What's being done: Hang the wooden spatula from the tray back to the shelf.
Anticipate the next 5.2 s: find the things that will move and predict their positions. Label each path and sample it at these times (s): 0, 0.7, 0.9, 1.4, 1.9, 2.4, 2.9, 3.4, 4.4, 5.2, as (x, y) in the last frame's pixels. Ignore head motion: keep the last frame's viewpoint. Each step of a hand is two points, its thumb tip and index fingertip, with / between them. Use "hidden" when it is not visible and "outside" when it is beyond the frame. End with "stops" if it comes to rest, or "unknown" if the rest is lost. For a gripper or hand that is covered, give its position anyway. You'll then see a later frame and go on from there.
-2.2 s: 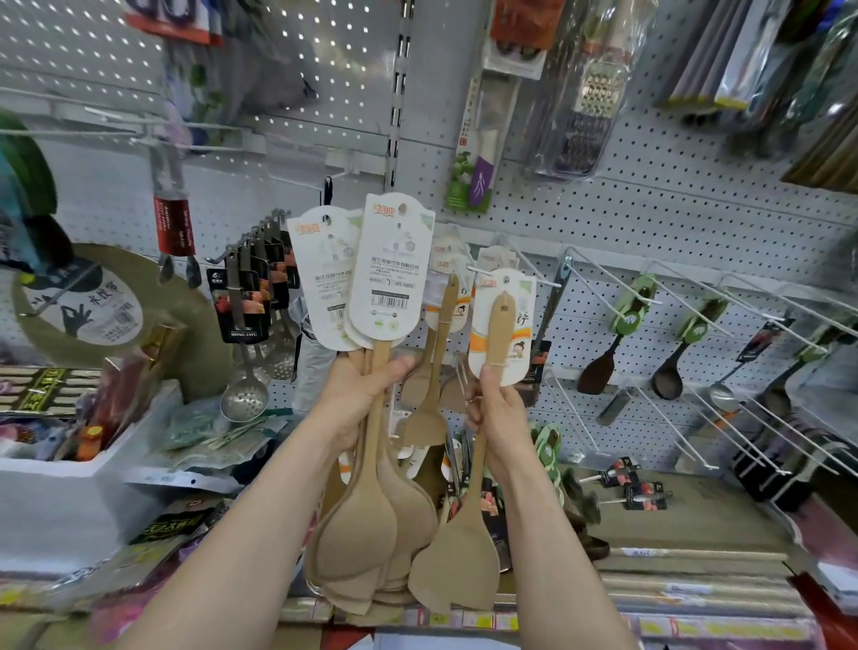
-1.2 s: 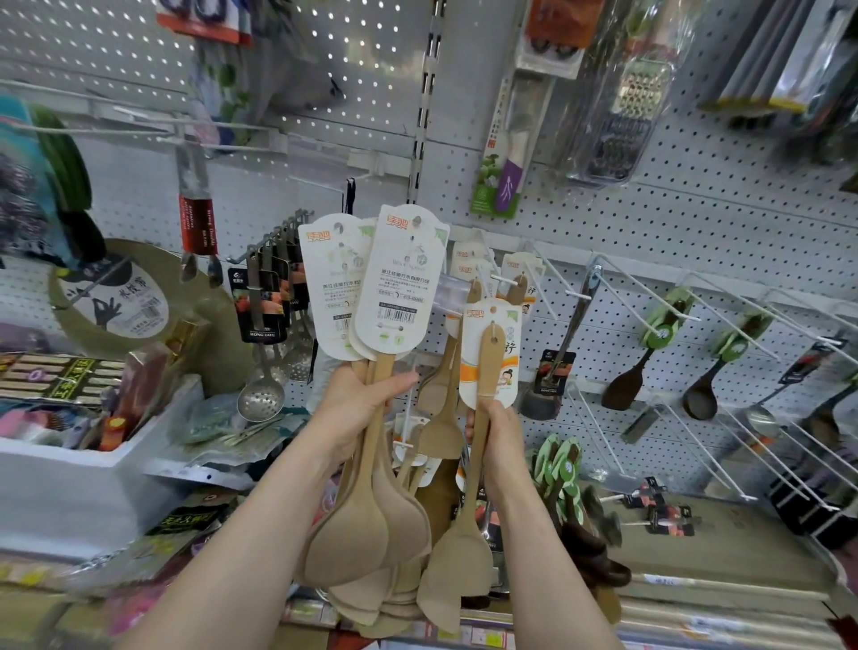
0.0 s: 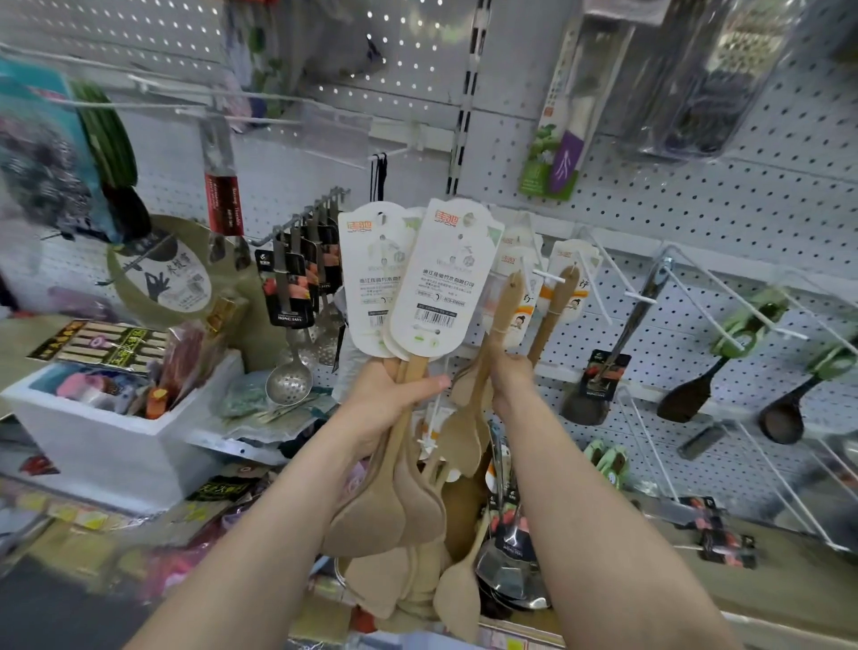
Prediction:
bunch of wooden spatulas: (399, 395) (413, 459) (412, 459) (398, 449) (390, 426) (392, 411) (385, 409) (398, 432) (398, 439) (367, 415)
wooden spatula with card label: (485, 362) (479, 386) (479, 386) (479, 386) (479, 386) hidden hidden hidden hidden hidden
wooden spatula with card label: (406, 389) (400, 504) (394, 513) (502, 517) (509, 498) (507, 439) (496, 363) (458, 400) stops
wooden spatula with card label: hidden hidden hidden (405, 442) (389, 426) (394, 406) (389, 406) (401, 429) (418, 433) (500, 458)
left hand: (451, 381)/(438, 380) (459, 436)/(476, 405) (464, 453)/(476, 407) (455, 423)/(441, 388) (438, 400)/(427, 390) (442, 397)/(433, 376) (432, 401)/(423, 380) (426, 410)/(435, 390) (414, 425)/(432, 447) (396, 410)/(386, 427)
right hand: (487, 342)/(484, 358) (415, 420)/(437, 404) (427, 420)/(439, 400) (516, 401)/(509, 392) (485, 413)/(494, 427) (482, 383)/(486, 383) (473, 394)/(483, 384) (393, 425)/(412, 401) (398, 389)/(394, 388) (478, 412)/(485, 411)

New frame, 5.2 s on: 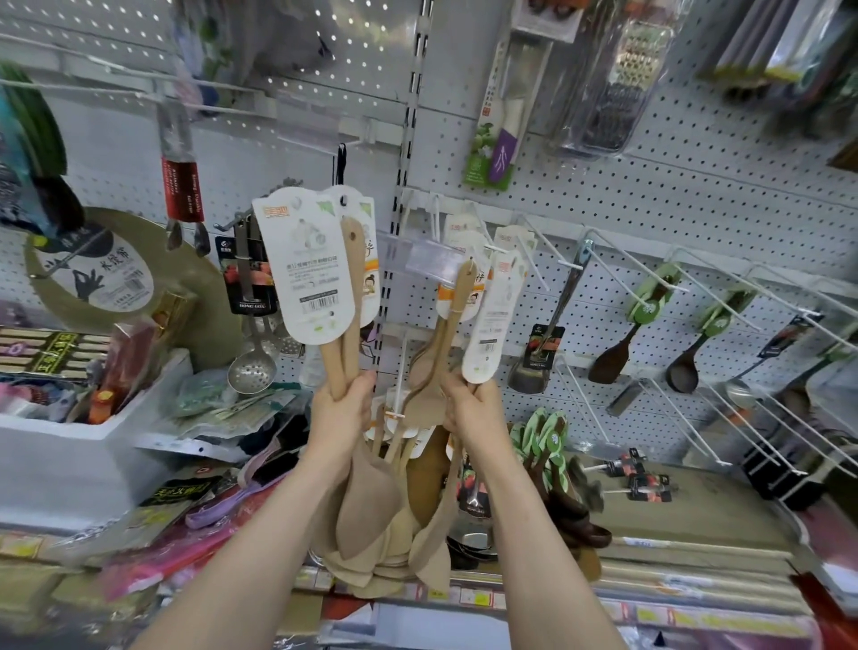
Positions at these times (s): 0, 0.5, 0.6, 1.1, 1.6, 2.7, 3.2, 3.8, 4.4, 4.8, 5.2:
bunch of wooden spatulas: (345, 382) (341, 375) (338, 374) (340, 360) (346, 352) (377, 363) (363, 389) (332, 382) (345, 348) (354, 343) (353, 351)
wooden spatula with card label: (465, 409) (463, 432) (462, 426) (461, 399) (461, 384) (449, 328) (449, 328) (449, 328) hidden hidden hidden
wooden spatula with card label: hidden hidden hidden hidden hidden hidden (414, 389) (474, 446) (468, 390) (461, 383) (453, 347)
wooden spatula with card label: hidden hidden hidden hidden hidden hidden hidden (334, 375) (347, 341) (357, 336) (357, 342)
left hand: (370, 376)/(364, 390) (364, 386)/(356, 396) (364, 384)/(355, 393) (364, 376)/(354, 384) (371, 365)/(366, 366) (409, 390)/(413, 380) (411, 403)/(379, 391) (337, 378)/(352, 379) (353, 351)/(361, 358) (361, 348)/(367, 358) (364, 359)/(370, 367)
right hand: (444, 372)/(449, 371) (431, 377)/(448, 416) (432, 368)/(448, 406) (435, 358)/(448, 389) (434, 357)/(450, 386) (374, 364)/(387, 368) (417, 376)/(406, 370) (480, 432)/(465, 437) (468, 376)/(456, 381) (464, 366)/(453, 368) (457, 337)/(454, 341)

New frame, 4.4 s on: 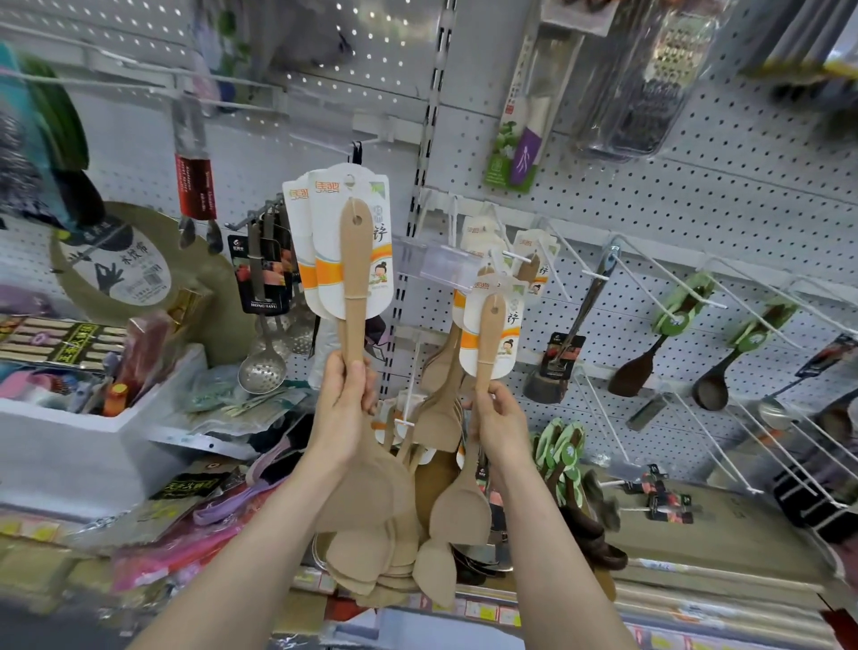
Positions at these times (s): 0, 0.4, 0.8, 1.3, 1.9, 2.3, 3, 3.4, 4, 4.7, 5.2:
bunch of wooden spatulas: (353, 355) (362, 350) (361, 359) (383, 381) hidden hidden hidden hidden hidden hidden hidden
wooden spatula with card label: (480, 402) (473, 394) (466, 355) (466, 334) hidden hidden hidden hidden hidden hidden hidden
wooden spatula with card label: (354, 348) (365, 344) (364, 350) (391, 382) (455, 434) (472, 430) (464, 365) (470, 341) hidden hidden hidden
wooden spatula with card label: hidden hidden hidden hidden (376, 380) (371, 371) (364, 359) (378, 369) (443, 420) (459, 419) (457, 385)
left hand: (360, 359)/(368, 366) (369, 356)/(375, 366) (372, 368)/(378, 376) (392, 393)/(404, 387) (371, 385)/(393, 393) (368, 376)/(391, 382) (371, 367)/(390, 373) (385, 382)/(404, 387) (447, 431)/(465, 430) (467, 418)/(485, 413) (446, 421)/(453, 397)
right hand: (480, 387)/(468, 391) (477, 375)/(465, 378) (471, 345)/(467, 348) (379, 382)/(395, 378) (452, 412)/(453, 420) (470, 399)/(469, 414) (460, 345)/(463, 355) (456, 381)/(446, 373) (461, 393)/(454, 399) (484, 376)/(477, 380) (478, 345)/(473, 356)

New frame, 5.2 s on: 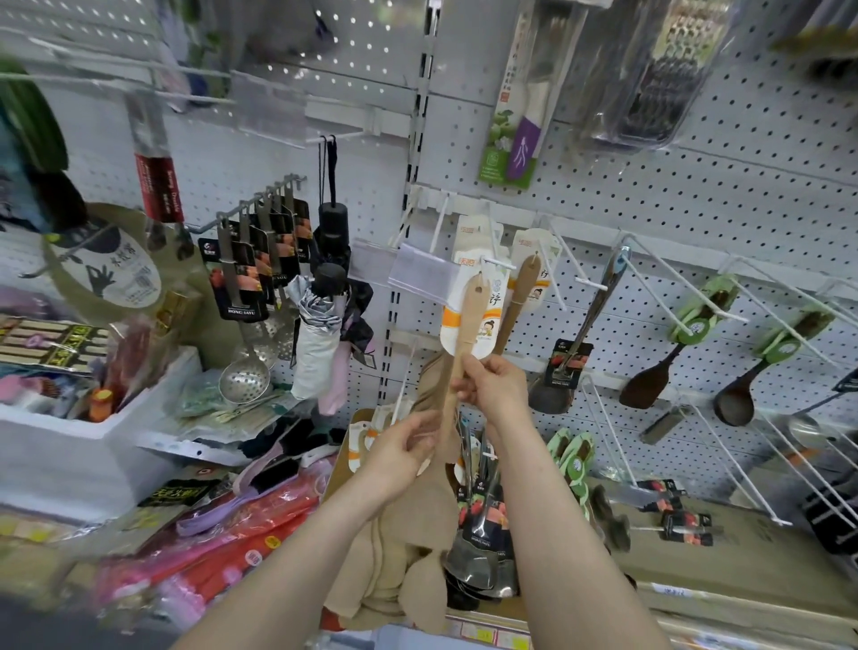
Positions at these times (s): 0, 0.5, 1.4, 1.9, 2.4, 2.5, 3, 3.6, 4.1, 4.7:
wooden spatula with card label: (452, 395) (450, 372) stops
bunch of wooden spatulas: (382, 536) (382, 536) (382, 536) (382, 536) (385, 511) (384, 509) (391, 515) (394, 527) (417, 546) (461, 575)
left hand: (429, 440)/(439, 413) (358, 453)/(375, 431) (352, 527)/(365, 508) (376, 527)/(376, 489) (370, 518)/(378, 505) (369, 508)/(376, 504) (375, 529)/(386, 526) (374, 530)/(385, 513) (381, 541)/(391, 528) (425, 549)/(427, 531)
right hand: (466, 357)/(461, 369) (449, 436)/(451, 429) (439, 532)/(440, 521) (443, 528)/(451, 505) (389, 506)/(410, 486) (386, 504)/(398, 494) (376, 503)/(389, 515) (369, 521)/(383, 531) (397, 532)/(412, 525) (448, 575)/(456, 553)

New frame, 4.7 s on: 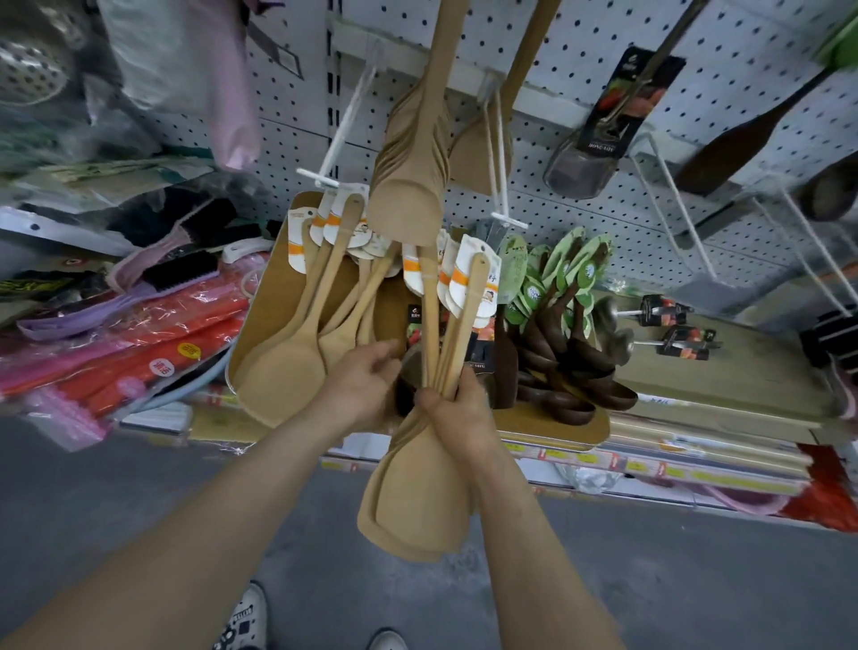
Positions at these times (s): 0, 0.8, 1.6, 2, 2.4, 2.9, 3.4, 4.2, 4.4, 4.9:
bunch of wooden spatulas: (440, 389) (501, 585) (251, 491) (34, 207) outside outside outside (192, 158) (232, 188) (162, 130)
wooden spatula with card label: hidden hidden hidden hidden (37, 165) outside outside (220, 150) (293, 198) (459, 75)
left hand: (393, 360)/(397, 340) (473, 498)/(498, 504) (283, 372)/(345, 293) (124, 70)/(211, 31) outside outside outside (246, 36)/(295, 26) (298, 91)/(331, 72) (204, 46)/(234, 55)
right hand: (423, 389)/(435, 365) (513, 621)/(497, 607) unknown

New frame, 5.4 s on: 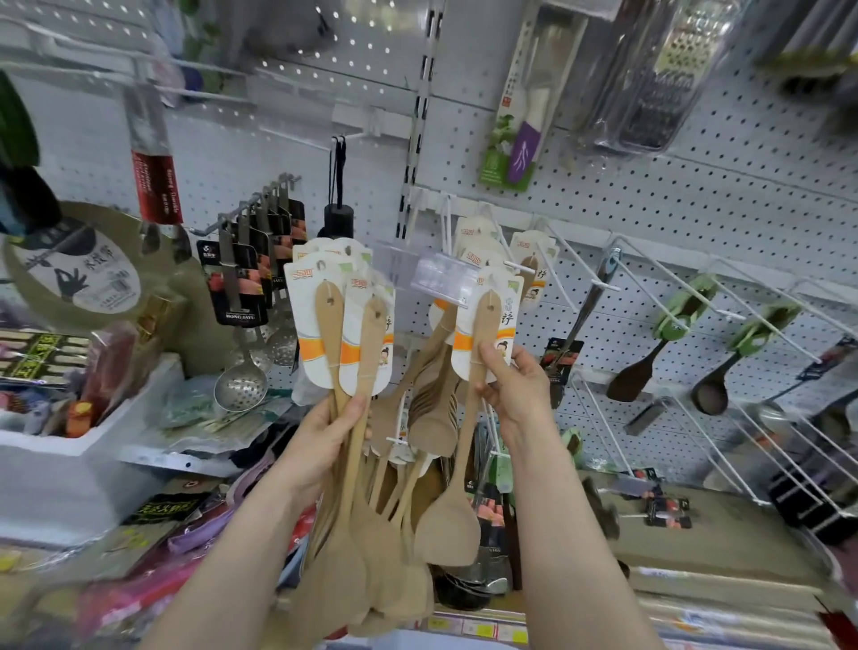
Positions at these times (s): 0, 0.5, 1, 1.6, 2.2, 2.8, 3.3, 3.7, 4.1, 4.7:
bunch of wooden spatulas: (346, 436) (370, 438) (364, 448) (336, 425) (322, 413) (373, 441) (358, 440) (357, 420) (371, 432) (424, 476)
wooden spatula with card label: (469, 415) (469, 348) hidden hidden hidden hidden hidden hidden hidden hidden
wooden spatula with card label: (355, 449) (385, 451) (443, 470) (479, 428) (420, 354) hidden hidden hidden hidden hidden
wooden spatula with card label: hidden hidden (368, 455) (337, 432) (322, 420) (392, 463) (470, 435) (466, 394) (460, 362) hidden
wooden spatula with card label: hidden hidden hidden hidden hidden hidden (360, 440) (358, 427) (375, 432) (449, 480)
left hand: (365, 396)/(372, 406) (396, 407)/(405, 406) (387, 411)/(400, 415) (358, 382)/(366, 384) (309, 346)/(358, 377) (395, 401)/(405, 413) (360, 389)/(382, 406) (359, 375)/(373, 394) (380, 388)/(390, 403) (451, 443)/(469, 449)
right hand: (480, 347)/(486, 347) (431, 356)/(419, 369) (477, 362)/(476, 359) (489, 339)/(489, 336) (452, 318)/(462, 328) (409, 384)/(420, 376) (489, 361)/(490, 358) (480, 339)/(483, 348) (446, 362)/(444, 375) (466, 415)/(480, 410)

